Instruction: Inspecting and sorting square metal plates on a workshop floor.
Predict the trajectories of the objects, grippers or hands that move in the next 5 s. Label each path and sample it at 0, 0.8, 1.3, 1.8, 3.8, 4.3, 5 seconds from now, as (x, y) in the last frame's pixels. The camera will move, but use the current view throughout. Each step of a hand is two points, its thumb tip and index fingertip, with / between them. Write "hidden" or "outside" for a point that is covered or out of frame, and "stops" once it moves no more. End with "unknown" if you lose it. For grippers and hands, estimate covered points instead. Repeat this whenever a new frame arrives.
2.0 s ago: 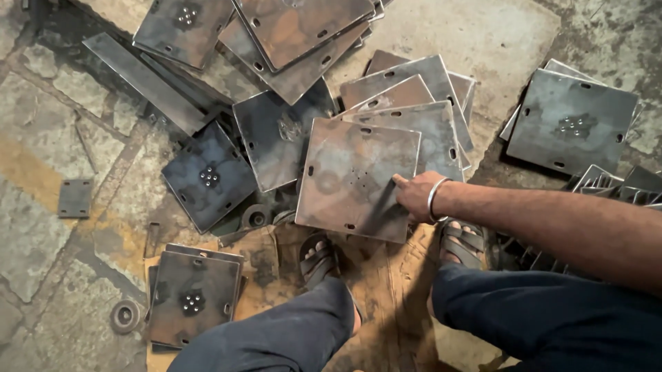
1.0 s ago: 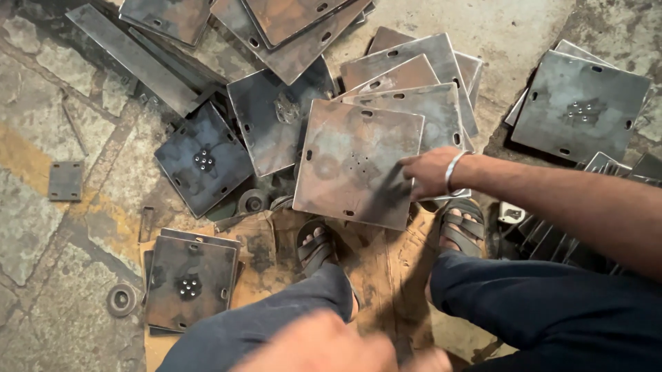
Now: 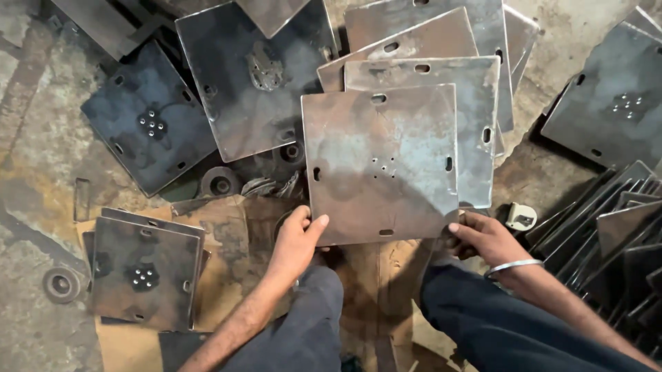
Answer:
rusty square steel plate with a blue-grey patch: (382, 165) (388, 172) (384, 171) (384, 172) (331, 187) (78, 295) (145, 289)
blue and white tape measure: (521, 217) (527, 221) (523, 215) (527, 214) (527, 200) stops
left hand: (325, 218)/(318, 225) (324, 224)/(324, 237) (324, 223)/(317, 238) (317, 214)/(321, 214) (291, 198)/(302, 198) (75, 324)/(82, 316) (116, 301)/(122, 316)
right hand: (452, 226)/(445, 230) (517, 223)/(539, 203) (510, 228)/(529, 202) (506, 215)/(527, 210) (508, 199)/(530, 192) unknown

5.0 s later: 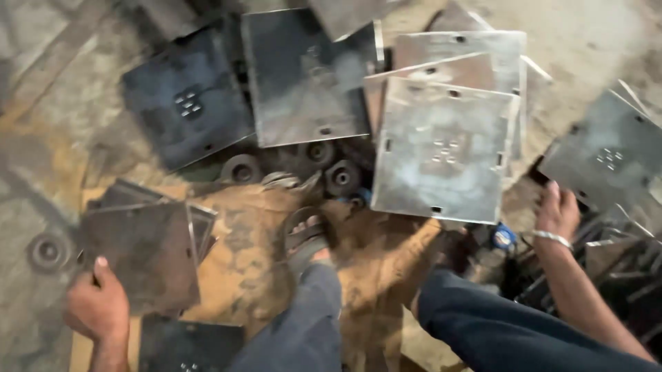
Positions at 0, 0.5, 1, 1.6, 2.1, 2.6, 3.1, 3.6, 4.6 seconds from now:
rusty square steel plate with a blue-grey patch: (140, 258) (178, 224) stops
grey square steel plate with countersunk holes: (445, 151) (442, 154) (415, 174) (432, 152) (435, 151) (433, 149) (438, 153) (440, 152) (449, 91)
orange-brown rusty square steel plate: hidden outside outside outside outside outside outside outside (466, 174)
left hand: (105, 266)/(105, 283) (399, 182)/(377, 191) (387, 211)/(389, 221) (396, 184)/(374, 195) outside/(363, 16) (355, 3)/(354, 35) outside (415, 25)/outside (405, 223)/(372, 186)
right hand: (552, 185)/(549, 188) (509, 200)/(529, 192) (492, 221)/(505, 225) (506, 202)/(525, 187) (503, 193)/(520, 174) (499, 200)/(513, 182) (502, 201)/(515, 185) (509, 195)/(521, 180) (512, 192)/(502, 191)

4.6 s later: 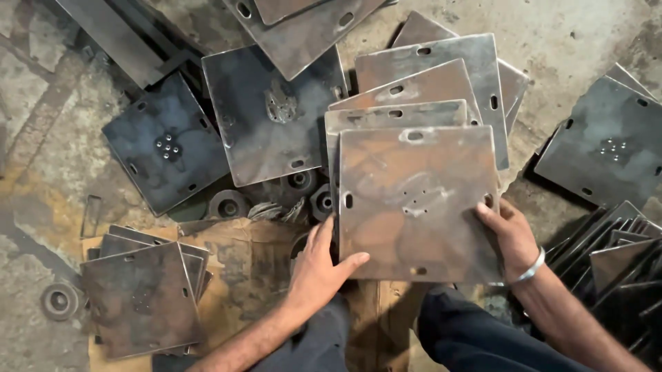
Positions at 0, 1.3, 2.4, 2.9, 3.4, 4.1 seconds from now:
orange-brown rusty square steel plate: (417, 203) (400, 176) (408, 179) (406, 180) (408, 182) (397, 172)
left hand: (364, 256)/(333, 219) (349, 258)/(334, 235) (352, 257)/(337, 237) (352, 260)/(335, 253) (355, 257)/(337, 247) (337, 143)/(321, 126)
right hand: (481, 207)/(473, 205) (457, 249)/(474, 212) (463, 252)/(478, 232) (462, 252)/(478, 236) (462, 258)/(479, 237) (459, 126)/(464, 117)

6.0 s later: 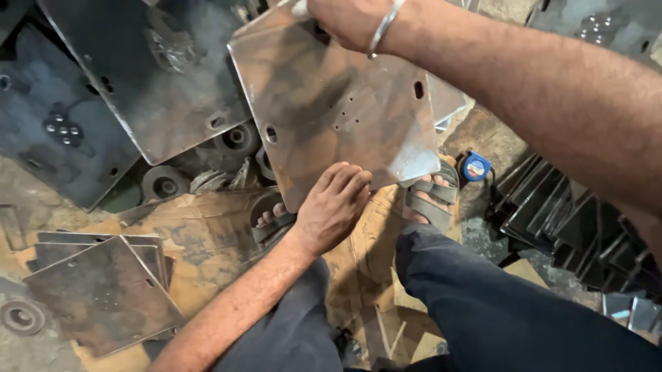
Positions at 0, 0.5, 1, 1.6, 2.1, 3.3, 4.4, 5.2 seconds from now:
orange-brown rusty square steel plate: (341, 112) (338, 111) (361, 105) (359, 107) (363, 111) (362, 124) (356, 134) (354, 137)
left hand: (362, 198)/(363, 186) (352, 204)/(355, 182) (308, 193)/(280, 163) (306, 194)/(282, 163) (297, 177)/(270, 146) (297, 173)/(274, 136) (294, 162)/(276, 136) (277, 161)/(269, 148)
right hand: (329, 19)/(331, 16) (350, 4)/outside (446, 118)/(453, 98) (443, 124)/(451, 106) (441, 141)/(455, 126) (462, 143)/(468, 120) (442, 132)/(445, 127) (371, 98)/(358, 56)

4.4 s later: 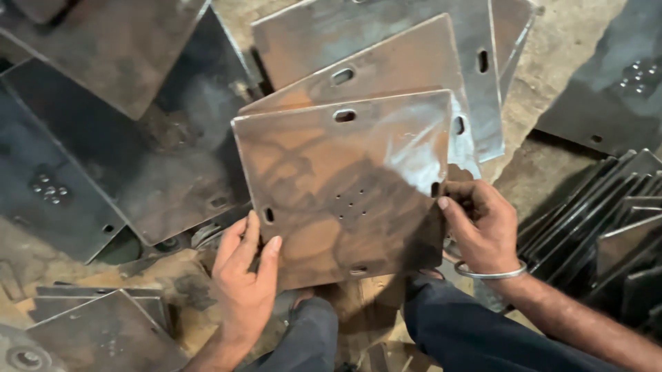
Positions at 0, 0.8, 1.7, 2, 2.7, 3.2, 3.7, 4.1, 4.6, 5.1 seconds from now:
orange-brown rusty square steel plate: (348, 198) (342, 216) (344, 218) (344, 220) (350, 217) (355, 219) (353, 215) (351, 212) (355, 172) (329, 145)
left hand: (275, 239)/(255, 211) (256, 239)/(248, 222) (270, 234)/(255, 254) (270, 235)/(256, 255) (272, 236)/(252, 256) (273, 235)/(254, 253) (272, 236)/(252, 254) (273, 242)/(254, 252) (267, 274)/(252, 254) (311, 261)/(321, 257)
right hand: (444, 200)/(448, 193) (361, 179)/(347, 136) (345, 143)/(352, 139) (346, 140)/(351, 136) (364, 202)/(359, 144) (354, 207)/(349, 137) (351, 202)/(346, 132) (351, 192)/(346, 147) (359, 170)/(363, 106) (402, 113)/(415, 73)

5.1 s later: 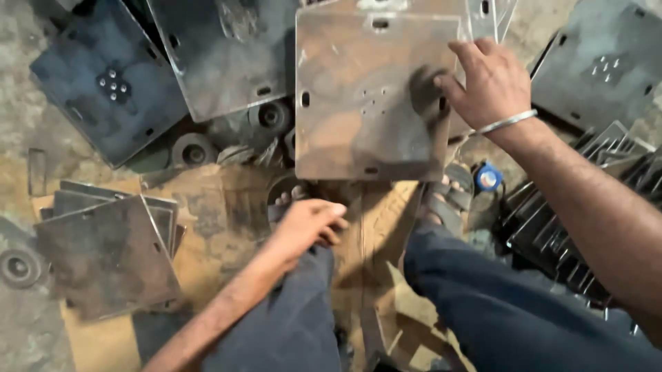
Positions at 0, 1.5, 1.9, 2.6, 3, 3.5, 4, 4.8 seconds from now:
orange-brown rusty square steel plate: (373, 99) (391, 107) (390, 106) (388, 108) (387, 108) (387, 106) (388, 112) (390, 114)
left hand: (338, 206)/(343, 210) (302, 146)/(280, 125) (333, 143)/(298, 107) (321, 153)/(306, 125) (316, 195)/(301, 169) (317, 194)/(303, 174) (318, 195)/(300, 187) (320, 196)/(304, 183)
right hand: (439, 78)/(454, 45) (453, 153)/(475, 129) (449, 112)/(473, 91) (453, 116)/(471, 94) (439, 200)/(458, 170) (440, 196)/(457, 171) (446, 201)/(462, 178) (446, 201)/(462, 180)

